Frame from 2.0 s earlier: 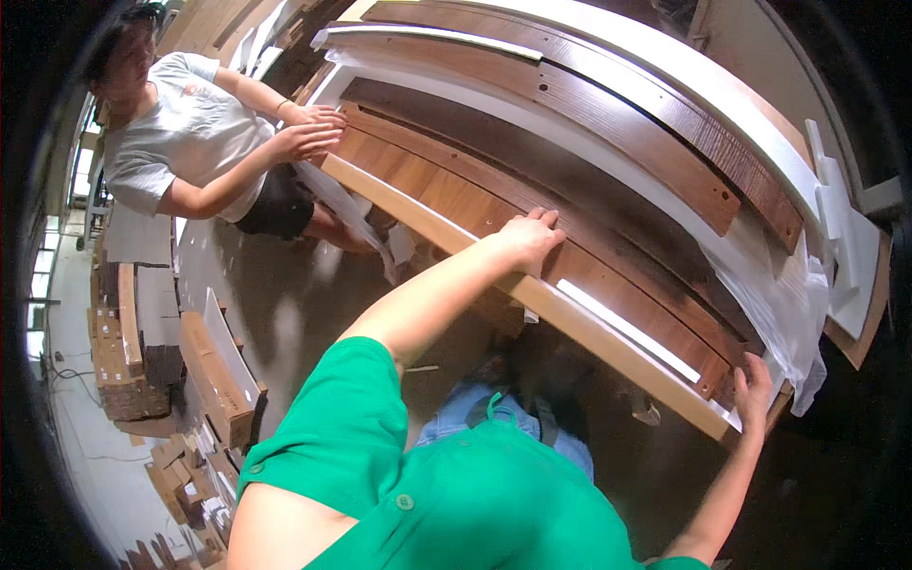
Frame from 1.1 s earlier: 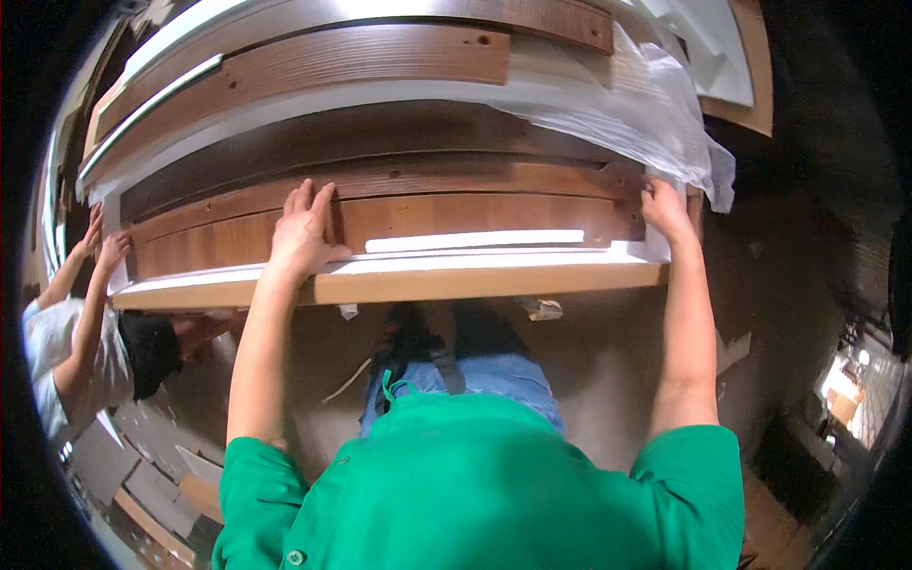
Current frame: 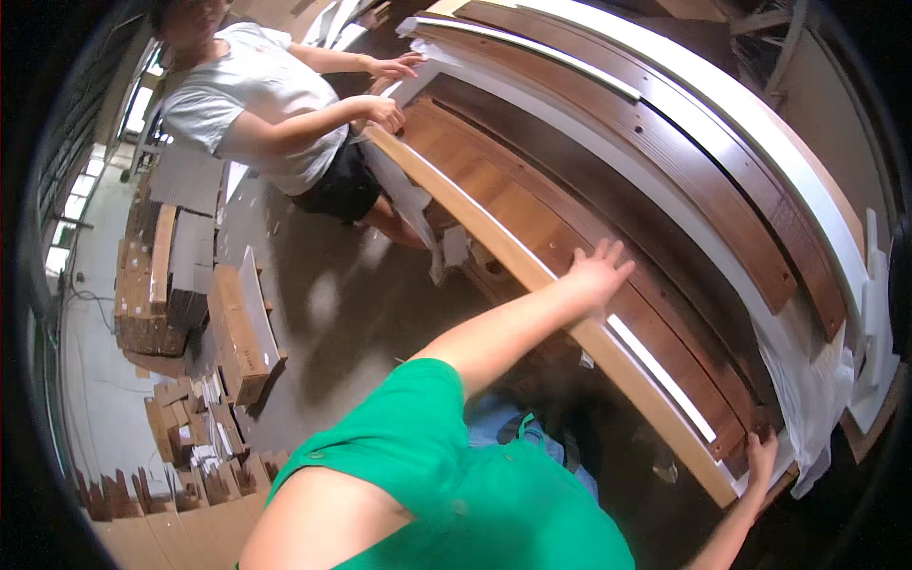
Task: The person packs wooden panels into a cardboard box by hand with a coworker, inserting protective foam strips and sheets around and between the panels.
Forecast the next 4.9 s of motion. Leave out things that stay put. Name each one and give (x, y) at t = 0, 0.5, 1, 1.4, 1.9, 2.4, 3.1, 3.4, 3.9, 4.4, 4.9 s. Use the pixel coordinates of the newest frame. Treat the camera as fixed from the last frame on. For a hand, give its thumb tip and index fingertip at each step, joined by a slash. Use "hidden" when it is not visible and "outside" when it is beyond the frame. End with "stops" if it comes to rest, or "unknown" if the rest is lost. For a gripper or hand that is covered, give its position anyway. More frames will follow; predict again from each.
thin white foam strip: (663, 376) (663, 376) (663, 376) (675, 379) (697, 349) (690, 351) (680, 360) (681, 364) (684, 359) (693, 347) (690, 347)
small white foam block: (872, 303) (872, 303) (872, 303) (872, 303) (868, 300) (737, 453) stops
white foam bar: (879, 313) (879, 313) (879, 313) (879, 313) (879, 313) (879, 313) (879, 313) (877, 302) (768, 472) (760, 448) (758, 449)
narrow wooden slat: (606, 245) (668, 295) (658, 285) stops
left hand: (594, 320)/(629, 264) (592, 307)/(631, 251) (626, 348)/(649, 319) (622, 331)/(632, 315) (626, 296)/(634, 289) (629, 304)/(632, 298) (628, 301)/(630, 296) (629, 305)/(633, 304) (633, 302)/(634, 299) (634, 308)/(633, 304) (677, 348)/(685, 344)
right hand: (753, 433)/(765, 417) (736, 449)/(739, 441) (721, 426)/(729, 410) (827, 342)/(836, 334) (859, 306)/(873, 306) (730, 462)/(753, 455) (847, 384)/(847, 383) (865, 344)/(885, 332) (754, 511)/(761, 504) (736, 458)/(763, 446) (730, 468)/(763, 436)

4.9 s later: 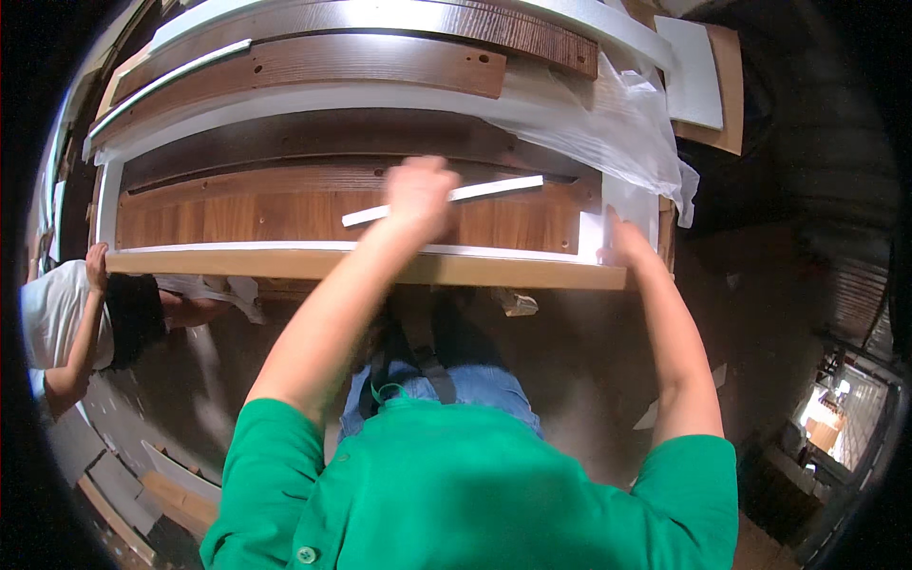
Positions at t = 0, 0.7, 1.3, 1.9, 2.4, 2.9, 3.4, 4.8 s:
thin white foam strip: (453, 195) (441, 198) (441, 198) (441, 198) (421, 195) (516, 52) outside (536, 31)
long wooden panel with large holes: (285, 61) (285, 61) (285, 61) (285, 61) (285, 61) (285, 61) (287, 182) (350, 141)
left hand: (437, 207)/(443, 197) (563, 253)/(564, 247) (189, 259)/(201, 235) (248, 214)/(248, 227) (250, 222)/(249, 237) (252, 224)/(243, 222) (261, 178)/(265, 194) (308, 186)/(318, 158)
right hand: (605, 254)/(612, 207) (605, 231)/(605, 202) (605, 158)/(601, 149) (507, 135)/(508, 116) (474, 210)/(467, 198) (566, 118)/(569, 96) (586, 24)/(580, 0) (514, 182)/(526, 154)

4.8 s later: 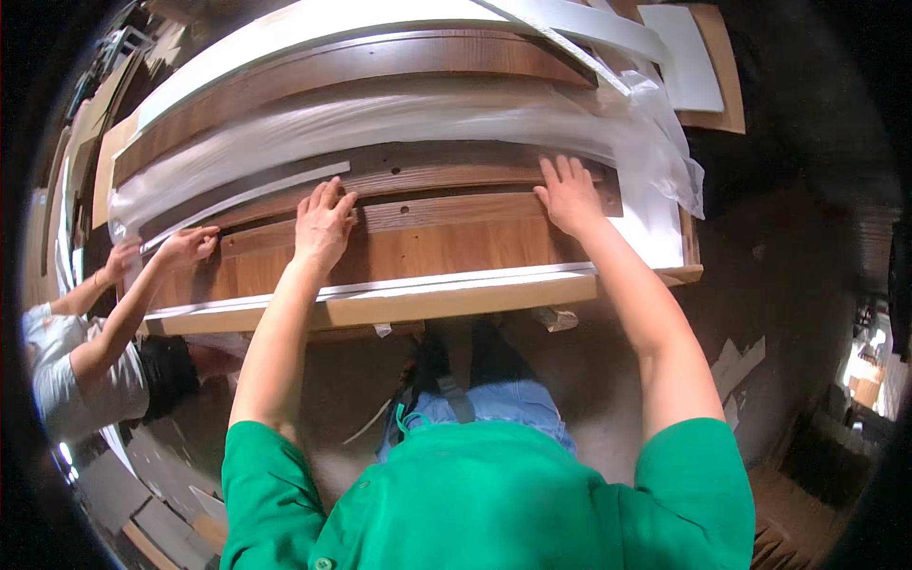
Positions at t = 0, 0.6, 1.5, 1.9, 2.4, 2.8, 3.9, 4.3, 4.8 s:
thin white foam strip: (556, 38) (556, 38) (556, 38) (556, 38) (556, 38) (556, 38) outside (540, 90) (541, 214)
long glossy wooden panel: (349, 64) (349, 64) (383, 237) (386, 216) (386, 212) (364, 200) (411, 207) stops
long white foam board: (370, 14) (370, 14) (370, 14) (370, 14) (370, 14) (370, 14) (338, 34) (317, 113) (327, 259)
left hand: (343, 221)/(348, 194) (372, 209)/(356, 181) (364, 248)/(360, 181) (376, 253)/(375, 194) (392, 243)/(383, 195) (395, 229)/(384, 190) (393, 223)/(380, 183) (395, 231)/(381, 213) (307, 258)/(299, 259)
right hand: (537, 189)/(543, 161) (557, 185)/(568, 153) (575, 196)/(566, 156) (614, 217)/(614, 202) (597, 208)/(598, 185) (604, 190)/(604, 176) (550, 31)/outside (590, 123)/(570, 75) (589, 231)/(565, 188)

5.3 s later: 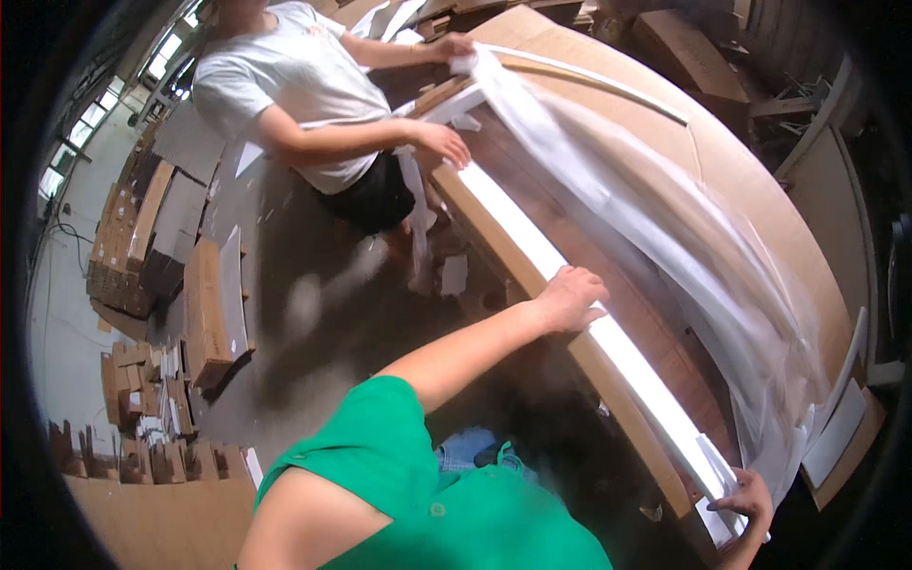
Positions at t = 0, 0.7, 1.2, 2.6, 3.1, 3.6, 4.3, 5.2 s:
thin white foam strip: (720, 467) (751, 447) (703, 457) (702, 412) stops
long white foam board: (584, 302) (611, 361) (647, 405) (668, 413) stops
translucent white wrapping sheet: (663, 221) (663, 221) (663, 221) (663, 221) (663, 221) (696, 311) (645, 269) (645, 269)
rectangular white foam slab: (834, 435) (834, 435) (834, 435) (828, 422) (818, 434) (809, 432) (759, 498) (743, 490)
left hand: (599, 317)/(601, 300) (580, 312)/(577, 279) (649, 401)/(664, 391) (650, 392)/(673, 373) (698, 439)/(699, 433) (763, 399)/(767, 398) (681, 395)/(692, 392) (677, 415)/(675, 407)
right hand: (710, 507)/(723, 474) (731, 476)/(740, 470) (698, 499)/(707, 490) (803, 440)/(818, 451) (797, 448)/(812, 457) (793, 469)/(797, 469) (768, 505)/(777, 499) (745, 498)/(751, 497)

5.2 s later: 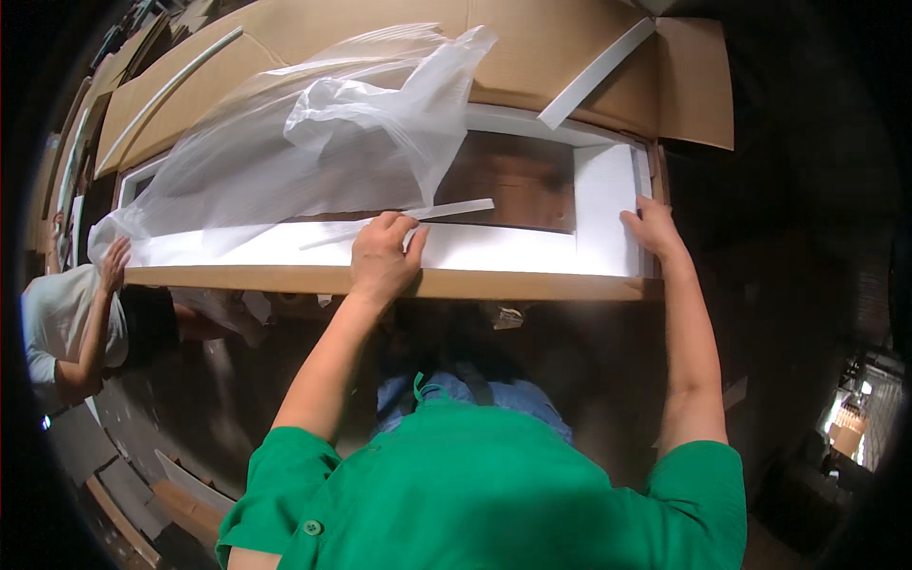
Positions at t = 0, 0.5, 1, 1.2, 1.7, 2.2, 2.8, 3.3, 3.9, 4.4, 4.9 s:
translucent white wrapping sheet: (321, 150) (321, 150) (321, 150) (321, 150) (359, 175) (382, 176) (382, 174) (309, 150) stops
rectangular white foam slab: (607, 209) (603, 215) (620, 211) (589, 209) stops
flat white foam strip: (596, 73) (596, 73) (596, 73) (596, 73) (596, 73) (596, 73) (596, 73) (584, 49) (602, 32) stops
long white wrapped rail: hidden hidden hidden hidden hidden (145, 88) (145, 88) (313, 259) (314, 254) (315, 248) (262, 229)
left hand: (424, 230)/(414, 227) (419, 227)/(413, 226) (432, 225)/(423, 226) (429, 230)/(419, 232) (292, 229)/(271, 195) (349, 214)/(330, 163) (343, 231)/(336, 204) (344, 258)/(337, 255) (353, 248)/(337, 252) (368, 243)/(354, 248) (286, 215)/(280, 227)
right hand: (622, 213)/(631, 205) (604, 213)/(611, 194) (575, 194)/(583, 173) (445, 175)/(458, 121) (613, 219)/(616, 212) (671, 190)/(692, 185) (583, 204)/(591, 188) (567, 83)/(595, 81) (566, 262)/(569, 245) (571, 252)/(570, 242) (570, 227)/(570, 217)

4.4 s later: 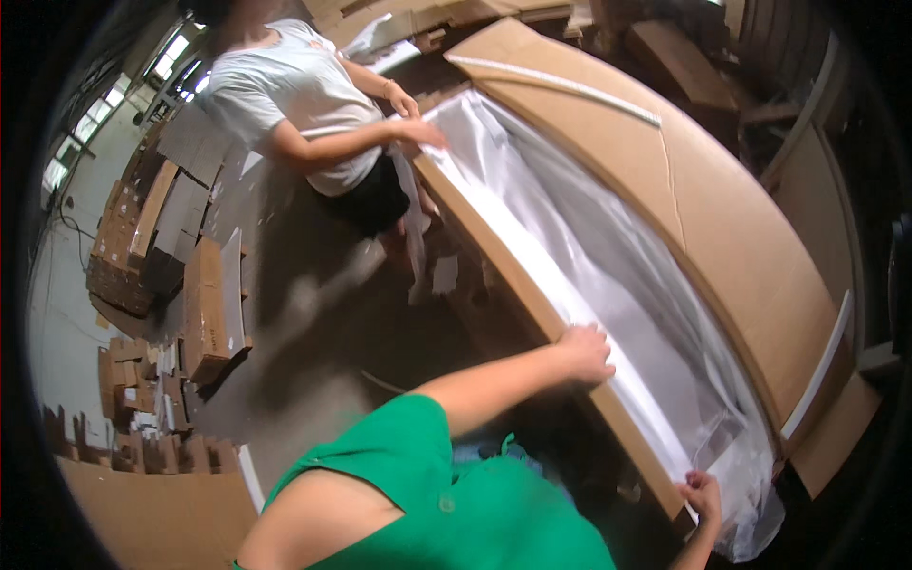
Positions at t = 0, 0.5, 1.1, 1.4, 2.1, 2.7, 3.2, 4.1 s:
long white wrapped rail: (581, 335) (551, 273) (526, 252) (526, 252) (526, 252) (526, 252) hidden hidden
short wide wooden panel: hidden hidden (283, 51) (283, 51) (283, 51) (283, 51) (557, 193) (581, 227)
left hand: (609, 368)/(591, 357) (583, 292)/(564, 288) (560, 275)/(544, 278) (563, 276)/(549, 277) (558, 275)/(544, 274) (500, 183)/(518, 178) (487, 179)/(503, 178) (506, 200)/(533, 202)
right hand: (678, 485)/(682, 479) (689, 469)/(695, 462) (655, 388)/(655, 394) (659, 390)/(656, 400) (653, 389)/(647, 402) (682, 365)/(669, 367) (643, 291)/(643, 272) (599, 347)/(633, 304)

